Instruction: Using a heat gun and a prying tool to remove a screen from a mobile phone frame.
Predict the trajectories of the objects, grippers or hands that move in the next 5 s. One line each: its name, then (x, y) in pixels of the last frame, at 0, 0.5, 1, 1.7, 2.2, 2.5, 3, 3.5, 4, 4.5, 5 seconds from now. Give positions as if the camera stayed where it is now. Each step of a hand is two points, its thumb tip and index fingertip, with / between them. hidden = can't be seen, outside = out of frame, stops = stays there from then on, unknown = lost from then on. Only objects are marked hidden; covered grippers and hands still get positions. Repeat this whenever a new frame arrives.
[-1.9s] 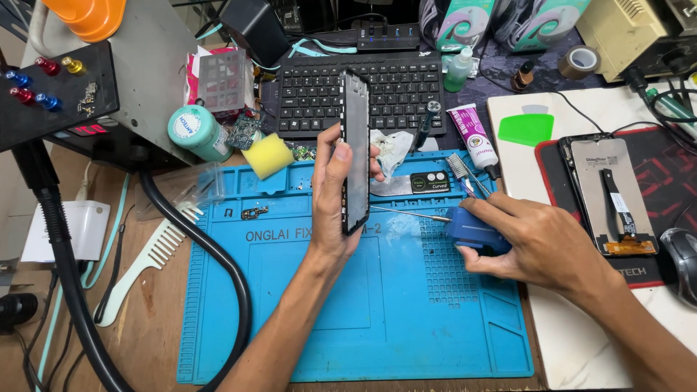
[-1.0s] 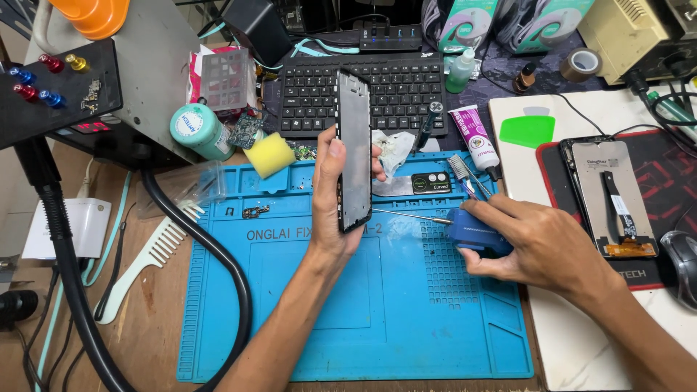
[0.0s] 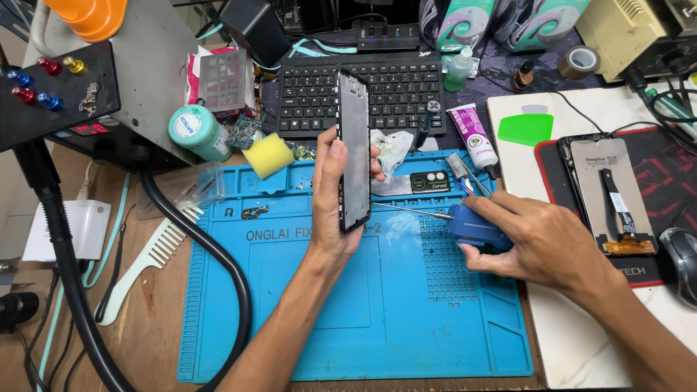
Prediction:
phone frame with silver plate and black rim: (354, 150) (353, 151) (351, 149) (348, 146) (383, 173) (388, 213) stops
blue rotary tool with thin metal rod: (478, 226) (480, 225) (478, 230) (480, 231) (509, 212) (506, 220) (493, 232) (489, 237) (490, 243) (505, 234) (484, 239)
left hand: (338, 149)/(347, 131) (330, 142)/(357, 135) (320, 136)/(370, 127) (318, 135)/(369, 132) (364, 156)/(352, 144) (390, 206)/(387, 187) (390, 252)/(378, 205) (391, 250)/(387, 247) (390, 272)/(384, 274) (363, 276)/(349, 277) (376, 262)/(377, 260)
right hand: (464, 245)/(471, 206) (467, 243)/(472, 201) (465, 249)/(469, 210) (467, 253)/(468, 210) (484, 233)/(489, 184) (484, 244)/(490, 199) (473, 258)/(475, 211) (469, 263)/(470, 217) (470, 267)/(470, 221) (483, 263)/(491, 214) (466, 268)/(474, 218)

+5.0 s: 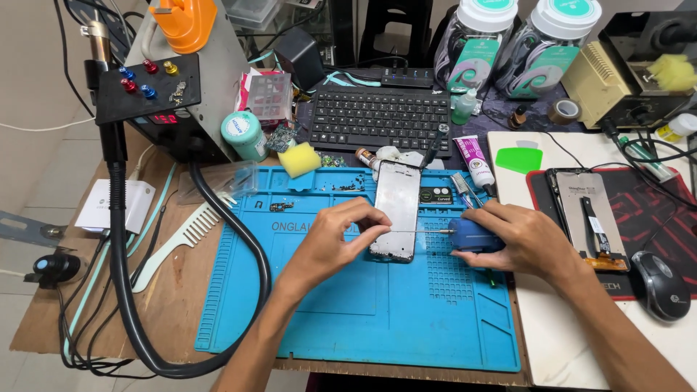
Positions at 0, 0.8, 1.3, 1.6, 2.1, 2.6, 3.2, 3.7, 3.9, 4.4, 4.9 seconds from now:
phone frame with silver plate and black rim: (395, 211) (395, 211) (395, 211) (395, 211) (395, 211) (395, 211) (395, 211) (395, 211) (398, 212) (401, 201) (378, 153)
blue rotary tool with thin metal rod: (476, 235) (485, 228) (486, 223) (486, 223) (480, 219) (474, 215) (510, 203) (492, 211) (492, 211) (495, 213) (487, 213)
left hand: (388, 230)/(389, 230) (402, 222)/(400, 223) (340, 184)/(341, 187) (360, 182)/(342, 187) (518, 251)/(508, 197) (545, 261)/(526, 197) (534, 286)/(528, 214) (402, 208)/(378, 182) (406, 228)/(381, 176) (394, 209)/(381, 206) (375, 159)/(366, 150)
right hand: (460, 260)/(468, 217) (466, 252)/(474, 208) (468, 248)/(478, 205) (468, 248)/(479, 204) (487, 245)/(477, 198) (489, 218)/(469, 180) (522, 214)/(503, 159) (469, 232)/(480, 184) (469, 234)/(480, 185) (469, 235)/(483, 184) (468, 237)/(479, 190)

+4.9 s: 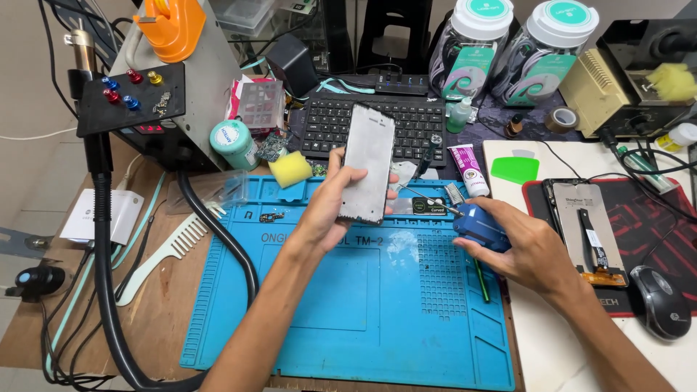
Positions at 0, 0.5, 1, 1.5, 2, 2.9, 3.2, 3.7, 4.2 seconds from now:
blue rotary tool with thin metal rod: (481, 226) (473, 228) (471, 236) (474, 235) (477, 235) (475, 239) (472, 243) stops
left hand: (365, 171)/(357, 162) (352, 156)/(373, 148) (353, 163)/(371, 150) (360, 169)/(371, 151) (358, 168)/(370, 151) (347, 164)/(354, 149) (358, 167)/(358, 144) (371, 173)/(368, 149) (367, 171)/(367, 146)
right hand: (461, 251)/(473, 203) (460, 249)/(464, 202) (457, 257)/(455, 211) (460, 255)/(454, 209) (465, 253)/(461, 210) (463, 258)/(457, 215) (460, 261)/(454, 221) stops

